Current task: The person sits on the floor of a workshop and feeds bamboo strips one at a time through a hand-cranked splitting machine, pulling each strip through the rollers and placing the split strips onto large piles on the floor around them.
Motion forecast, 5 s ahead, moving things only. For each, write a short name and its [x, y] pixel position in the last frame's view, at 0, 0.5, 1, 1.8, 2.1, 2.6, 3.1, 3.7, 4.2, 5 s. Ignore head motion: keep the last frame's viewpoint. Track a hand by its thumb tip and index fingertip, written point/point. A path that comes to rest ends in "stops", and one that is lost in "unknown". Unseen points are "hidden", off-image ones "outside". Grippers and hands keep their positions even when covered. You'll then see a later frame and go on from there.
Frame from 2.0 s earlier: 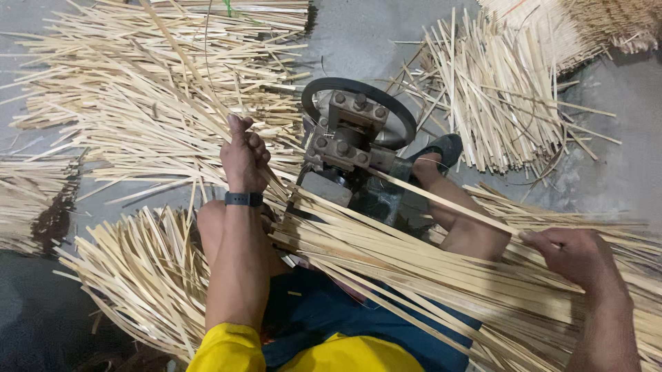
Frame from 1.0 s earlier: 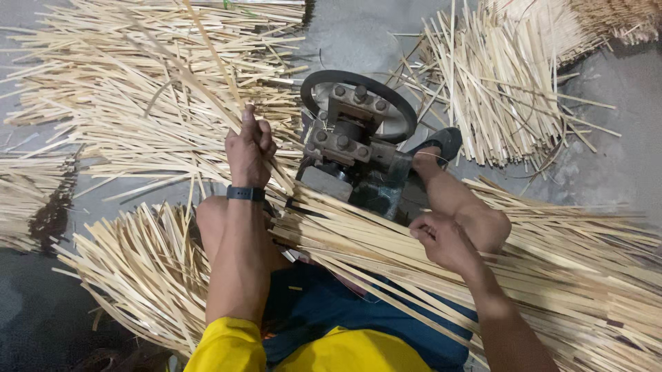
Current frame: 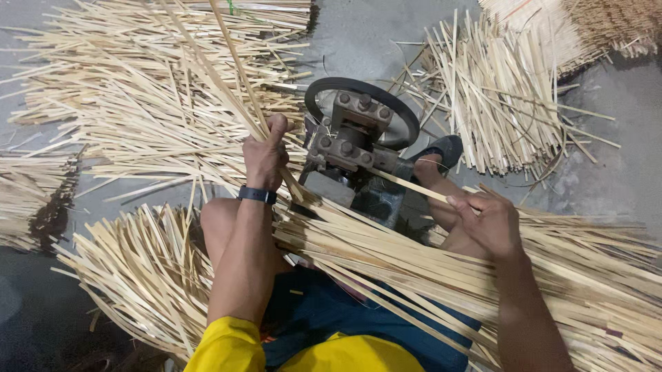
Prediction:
bunch of split bamboo strips: [236, 107] [236, 109] [233, 109] [206, 114] [217, 102] [227, 110] [230, 110] [232, 107] [234, 108] [225, 110]
bamboo strip: [419, 189] [425, 187] [389, 178] hidden hidden hidden hidden hidden hidden hidden
bamboo strip: hidden hidden hidden hidden [409, 226] [425, 191] [384, 171] hidden hidden hidden
bamboo strip: hidden hidden hidden hidden hidden hidden [398, 228] [439, 198] [390, 177] hidden
left hand: [282, 119]/[283, 122] [281, 117]/[283, 119] [275, 117]/[283, 125] [230, 113]/[249, 111] [235, 113]/[255, 113] [247, 111]/[263, 125] [252, 112]/[266, 126] [257, 113]/[269, 124] [263, 113]/[267, 134] [250, 113]/[263, 127]
right hand: [453, 199]/[458, 198] [465, 201]/[471, 199] [428, 198]/[428, 193] [425, 242]/[424, 230] [438, 239]/[437, 233] [463, 210]/[467, 201] [419, 234]/[424, 226] [483, 214]/[485, 211] [422, 203]/[423, 188] [480, 221]/[481, 220]

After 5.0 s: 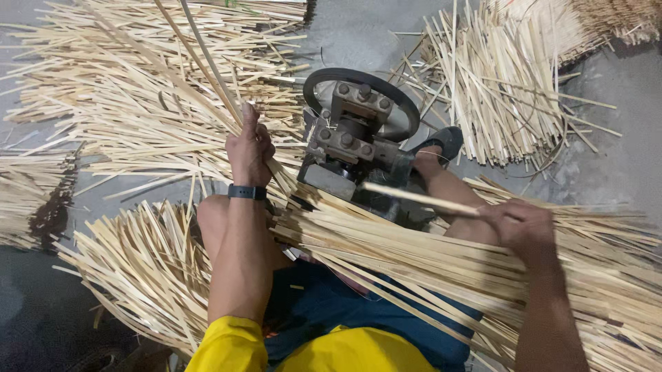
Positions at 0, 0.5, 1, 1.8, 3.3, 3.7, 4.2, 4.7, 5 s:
bunch of split bamboo strips: [221, 103] [226, 102] [227, 107] [225, 104] [240, 101] [224, 103] stops
bamboo strip: [440, 203] [394, 171] hidden hidden hidden hidden hidden hidden hidden
bamboo strip: hidden hidden [412, 217] [420, 176] hidden hidden hidden hidden hidden
bamboo strip: hidden hidden hidden hidden hidden [415, 228] [432, 200] [399, 168] [388, 160]
left hand: [246, 105]/[260, 120] [252, 105]/[259, 131] [255, 104]/[264, 123] [256, 105]/[263, 124] [267, 104]/[282, 114] [251, 107]/[265, 108] [245, 106]/[263, 109] [251, 104]/[268, 116] [249, 104]/[265, 116]
right hand: [481, 211]/[481, 210] [409, 207]/[411, 192] [445, 228]/[446, 223] [420, 225]/[421, 209] [429, 223]/[430, 211] [430, 239]/[433, 229] [474, 216]/[477, 206] [413, 211]/[415, 192] [420, 257]/[421, 246]

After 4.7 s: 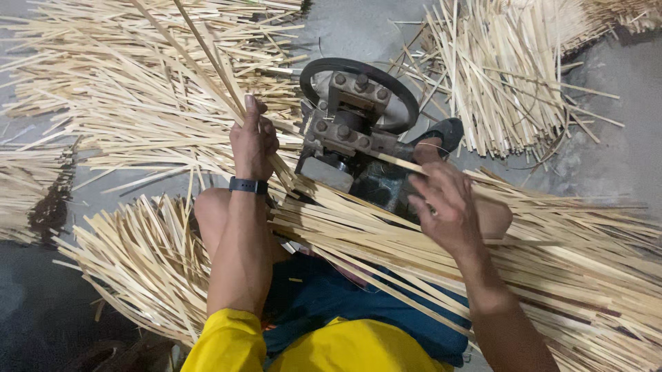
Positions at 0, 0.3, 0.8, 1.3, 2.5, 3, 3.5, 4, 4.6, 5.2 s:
bunch of split bamboo strips: [224, 91] [223, 92] [225, 92] [227, 92] [224, 93] [230, 95] [238, 92] [226, 92] stops
bamboo strip: [398, 161] [388, 153] hidden hidden hidden hidden hidden hidden hidden hidden
bamboo strip: [496, 243] [487, 243] [437, 203] [418, 173] hidden hidden hidden hidden hidden hidden
golden bamboo strip: hidden hidden hidden hidden [425, 208] [393, 165] [283, 83] stops
bamboo strip: hidden hidden hidden hidden hidden hidden hidden [425, 212] [396, 163] hidden
left hand: [248, 96]/[265, 109] [246, 97]/[263, 109] [246, 97]/[262, 110] [253, 98]/[264, 113] [248, 97]/[266, 106] [263, 99]/[271, 112] [269, 97]/[275, 104] [250, 98]/[265, 104] [263, 98]/[269, 110] [246, 98]/[269, 104]
right hand: [413, 204]/[414, 186] [419, 251]/[421, 239] [475, 213]/[476, 208] [463, 195]/[463, 182] [485, 215]/[486, 212] [443, 189]/[443, 184] [418, 229]/[420, 222] [457, 223]/[459, 219] [421, 194]/[422, 181] [473, 216]/[475, 207]

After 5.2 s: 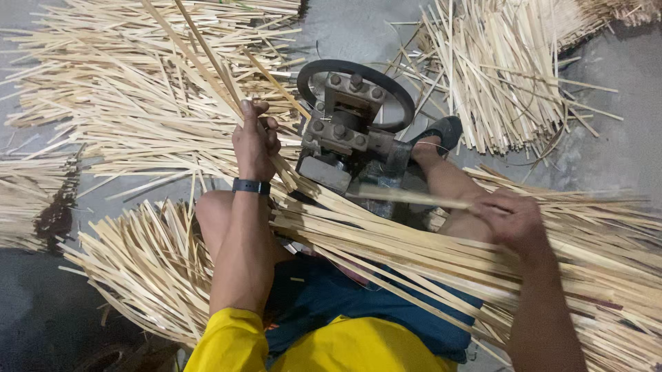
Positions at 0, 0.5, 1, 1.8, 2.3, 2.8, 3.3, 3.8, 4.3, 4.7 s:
bunch of split bamboo strips: [227, 93] [228, 96] [226, 98] [225, 100] [227, 100] [239, 99] [228, 113] [171, 110] [190, 102] [180, 99]
bamboo strip: [429, 199] [408, 164] [380, 149] hidden hidden hidden hidden hidden hidden hidden
bamboo strip: hidden hidden hidden [398, 209] [439, 173] [410, 168] [286, 127] hidden hidden hidden
bamboo strip: hidden hidden hidden hidden [475, 287] [463, 264] [452, 253] [447, 178] [405, 160] [390, 154]
left hand: [243, 101]/[266, 107] [248, 100]/[265, 107] [249, 100]/[265, 107] [247, 101]/[261, 107] [255, 100]/[267, 111] [274, 105]/[279, 112] [273, 117]/[265, 123] [202, 104]/[209, 99] [217, 98]/[230, 92] [218, 103]/[230, 102]
right hand: [471, 211]/[473, 203] [442, 185]/[443, 176] [410, 231]/[411, 228] [421, 222]/[425, 212] [496, 200]/[499, 190] [456, 186]/[458, 180] [460, 260]/[458, 239] [494, 195]/[495, 187] [436, 177]/[434, 165] [419, 167]/[415, 150]

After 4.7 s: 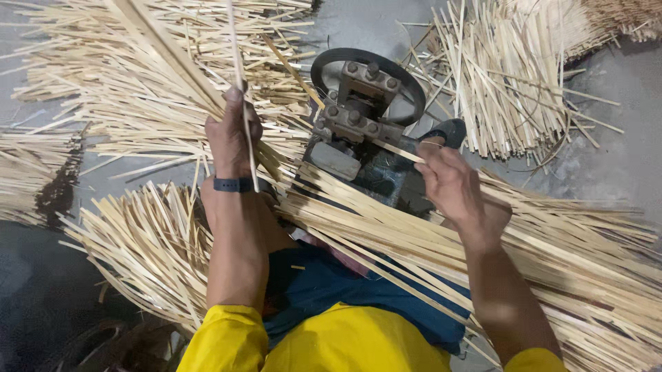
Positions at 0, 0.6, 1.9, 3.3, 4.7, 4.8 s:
bunch of split bamboo strips: [197, 83] [393, 98] [223, 82] [237, 104] [207, 85] [206, 86]
bamboo strip: [398, 151] [403, 176] hidden hidden hidden hidden
bamboo strip: hidden hidden [412, 216] [410, 164] hidden hidden
bamboo strip: hidden hidden hidden [421, 237] [444, 166] [442, 166]
left hand: [234, 90]/[244, 90] [344, 166]/[351, 162] [252, 81]/[264, 86] [280, 101]/[277, 114] [230, 82]/[239, 80] [229, 81]/[239, 79]
right hand: [426, 166]/[423, 149] [426, 173]/[426, 160] [423, 226]/[424, 223] [444, 184]/[447, 179] [487, 182]/[495, 182] [484, 182]/[491, 181]

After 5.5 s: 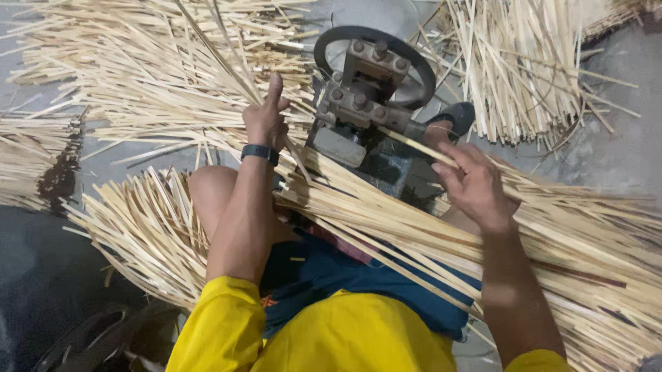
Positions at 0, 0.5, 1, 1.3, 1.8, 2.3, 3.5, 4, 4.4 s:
bunch of split bamboo strips: [238, 81] [253, 89] [200, 85] [206, 82] [237, 77] [238, 83] [236, 74] [229, 79] [482, 138]
bamboo strip: [414, 145] [300, 106] hidden hidden hidden hidden hidden hidden hidden
bamboo strip: hidden hidden [418, 190] [459, 162] [426, 152] hidden hidden hidden hidden
bamboo strip: hidden hidden hidden hidden hidden [416, 196] [452, 167] [453, 184] [477, 202]
left hand: [277, 76]/[280, 100] [289, 87]/[293, 88] [224, 76]/[239, 74] [230, 68]/[252, 76] [271, 70]/[278, 82] [270, 71]/[275, 85] [273, 69]/[277, 80] [267, 84]/[288, 87] [430, 202]/[432, 195]
right hand: [441, 166]/[443, 145] [437, 203]/[442, 186] [463, 201]/[464, 198] [520, 182]/[521, 183] [463, 167]/[472, 169] [433, 209]/[432, 204] [519, 191]/[519, 195] [540, 202]/[531, 195] [520, 195]/[511, 180]

